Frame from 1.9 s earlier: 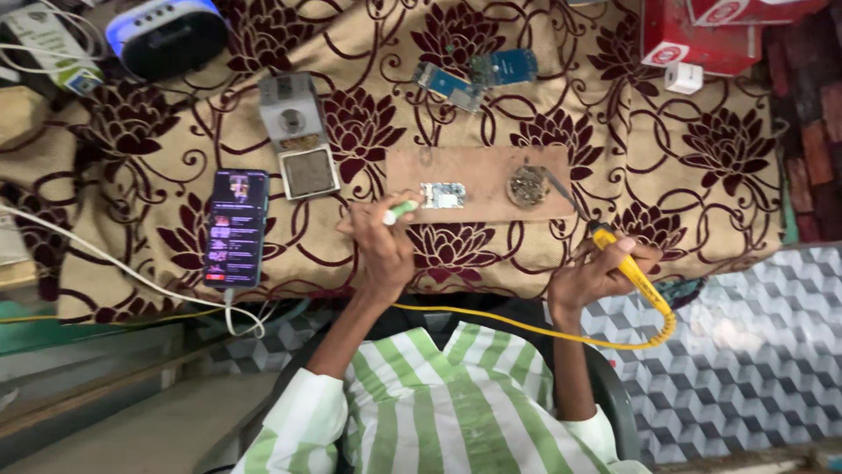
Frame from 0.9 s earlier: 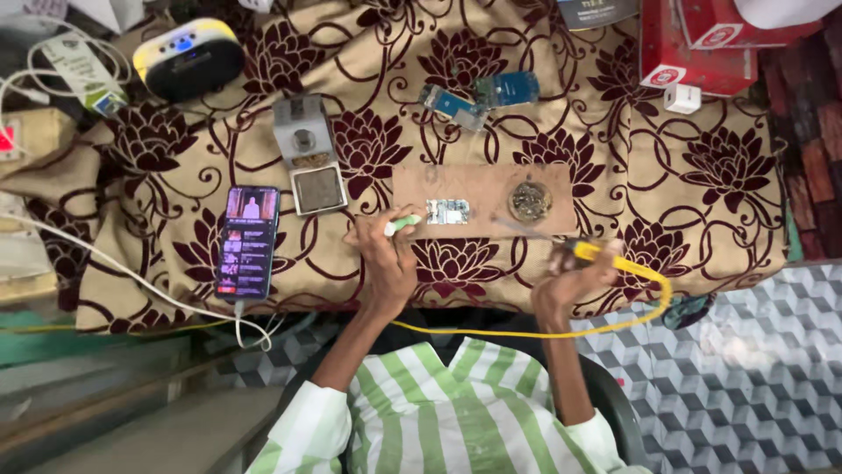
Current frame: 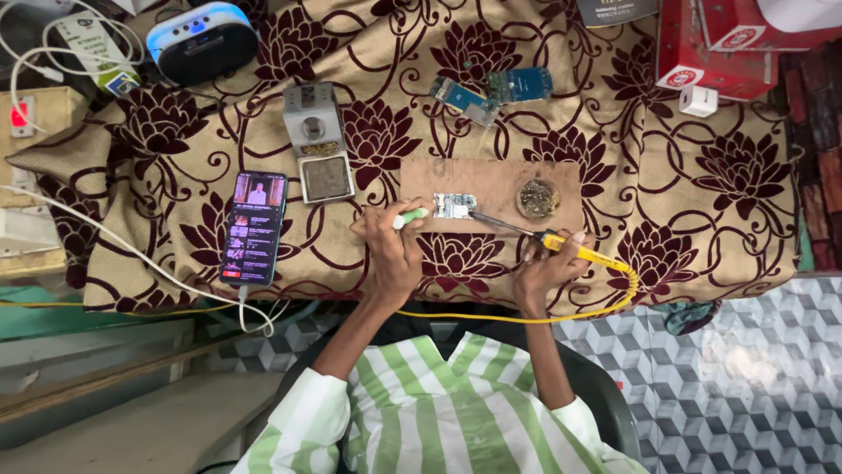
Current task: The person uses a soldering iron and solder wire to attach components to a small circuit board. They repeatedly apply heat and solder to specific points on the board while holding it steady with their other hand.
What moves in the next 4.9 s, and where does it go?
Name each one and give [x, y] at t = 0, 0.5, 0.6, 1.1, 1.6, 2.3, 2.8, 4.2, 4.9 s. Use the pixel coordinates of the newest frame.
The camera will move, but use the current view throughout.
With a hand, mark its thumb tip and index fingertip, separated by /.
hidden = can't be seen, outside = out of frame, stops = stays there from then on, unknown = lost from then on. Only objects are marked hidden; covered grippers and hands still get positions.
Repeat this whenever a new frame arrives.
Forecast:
yellow soldering iron: [558, 244] [561, 235] [556, 226] [543, 229] [564, 244] [562, 248] [554, 239] [614, 258] [607, 241]
right hand: [586, 235]/[567, 240] [575, 215]/[564, 228] [565, 204]/[557, 220] [539, 217]/[539, 229] [574, 232]/[565, 242] [571, 240]/[565, 244] [562, 229]/[558, 241] [638, 247]/[621, 259] [626, 226]/[612, 240]

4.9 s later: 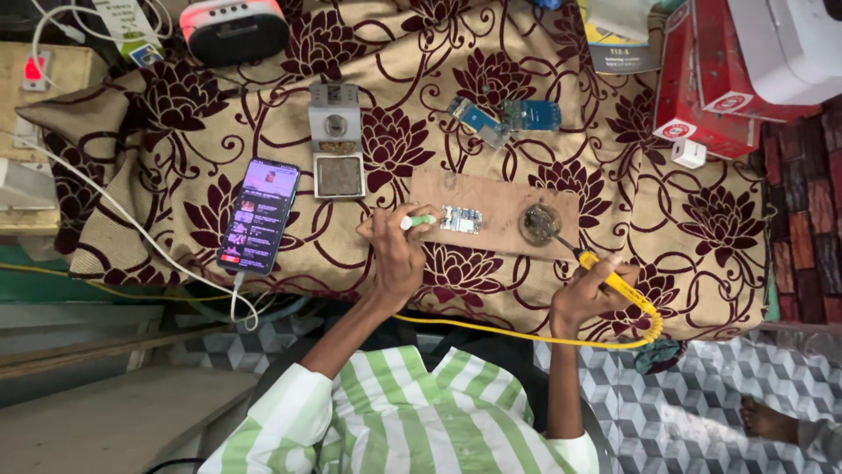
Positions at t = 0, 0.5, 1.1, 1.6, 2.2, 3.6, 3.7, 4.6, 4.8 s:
yellow soldering iron: [599, 269] [580, 283] [551, 271] [549, 264] [539, 203] [538, 184] [541, 186] [598, 267] [623, 292]
right hand: [617, 256]/[603, 268] [608, 277]/[578, 277] [575, 268]/[554, 269] [570, 255]/[554, 259] [541, 187]/[536, 208] [515, 181]/[523, 187] [520, 190]/[529, 190] [611, 264]/[604, 268] [648, 287]/[638, 285]

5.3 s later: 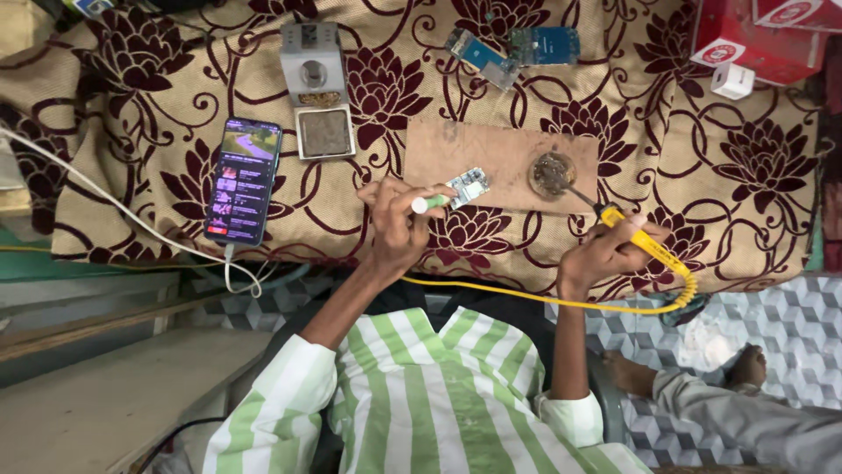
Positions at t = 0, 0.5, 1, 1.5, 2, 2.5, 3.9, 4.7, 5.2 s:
yellow soldering iron: [622, 225] [635, 256] [638, 268] [636, 279] [643, 286] [645, 291] [671, 316] [669, 295] [667, 288]
green and white screwdriver: [433, 201] [417, 169] [400, 161] [423, 177] [453, 126] [377, 152] [454, 100] [441, 161] [441, 161]
small silver circuit board: [467, 187] [457, 181] [452, 166] [471, 166] [463, 148] [436, 149] [464, 105] [453, 106] [453, 109]
left hand: [430, 198]/[428, 189] [421, 173]/[416, 163] [402, 166]/[384, 153] [421, 178]/[411, 167] [450, 135]/[444, 114] [378, 156]/[362, 141] [456, 99]/[444, 83] [375, 89]/[437, 55] [410, 112]/[419, 86]
right hand: [642, 219]/[629, 227] [659, 252]/[638, 252] [662, 266]/[639, 267] [664, 278]/[640, 274] [671, 285]/[650, 282] [674, 290]/[652, 285] [703, 315]/[683, 313] [696, 300]/[681, 295] [695, 293]/[679, 288]

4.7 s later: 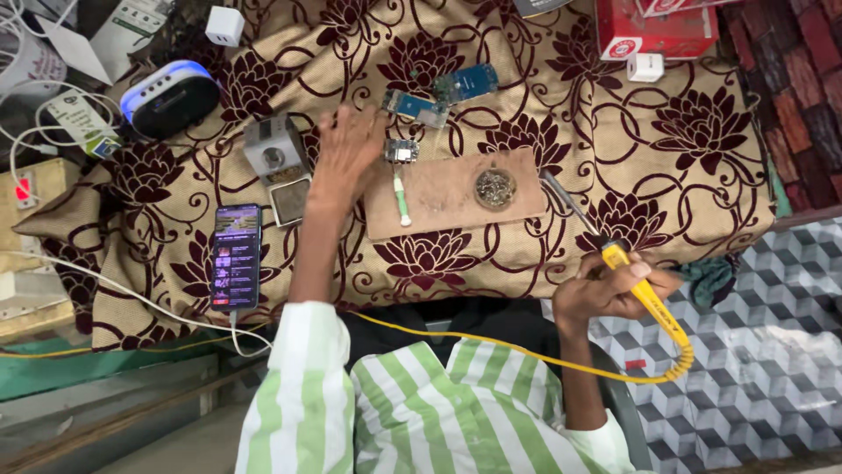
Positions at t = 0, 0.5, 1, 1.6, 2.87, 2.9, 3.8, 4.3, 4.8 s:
yellow soldering iron: [624, 269] [621, 263] [627, 253] [630, 254] [625, 258] [625, 258] [622, 250] [609, 233] [584, 233]
green and white screwdriver: [400, 198] [400, 198] [400, 198] [400, 198] hidden hidden [371, 193] [397, 207] [417, 205]
small silver circuit board: [401, 151] [406, 154] [447, 85] [454, 89] stops
long blue and white circuit board: [416, 108] [416, 108] [419, 111] [423, 114] [430, 188] [432, 189] [403, 197] stops
left hand: [333, 154]/[376, 115] [370, 165]/[373, 142] [414, 98]/[431, 63] [398, 149]/[392, 100] [413, 206]/[411, 173] [411, 210]/[410, 173] [364, 223]/[357, 203] [395, 216]/[389, 209] [416, 221]/[415, 213]
right hand: [644, 267]/[638, 266] [643, 260]/[635, 261] [652, 258]/[641, 259] [658, 252]/[644, 249] [651, 256]/[638, 251] [650, 256]/[638, 251] [641, 246]/[621, 248] [625, 238]/[606, 218] [577, 232]/[593, 221]

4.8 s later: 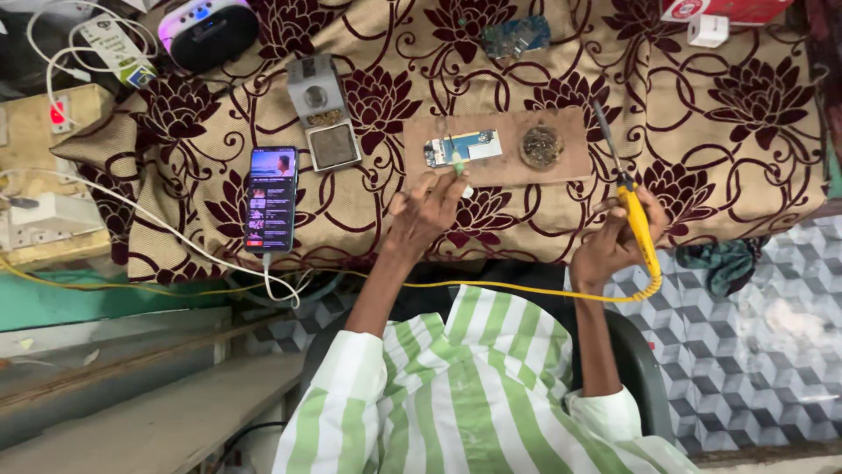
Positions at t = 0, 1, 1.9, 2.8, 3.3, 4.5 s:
yellow soldering iron: [631, 207] [636, 189] [615, 188] [627, 198] [626, 196] [637, 214]
green and white screwdriver: [459, 169] [461, 203] [431, 220] [402, 197] [401, 202] [410, 217]
left hand: [459, 183]/[460, 174] [462, 217]/[463, 207] [423, 224]/[411, 217] [401, 191]/[387, 187] [402, 189]/[389, 185] [420, 208]/[415, 203]
right hand: [625, 205]/[643, 195] [628, 175]/[645, 160] [608, 176]/[620, 165] [618, 196]/[635, 185] [618, 189]/[633, 179] [645, 215]/[644, 202]

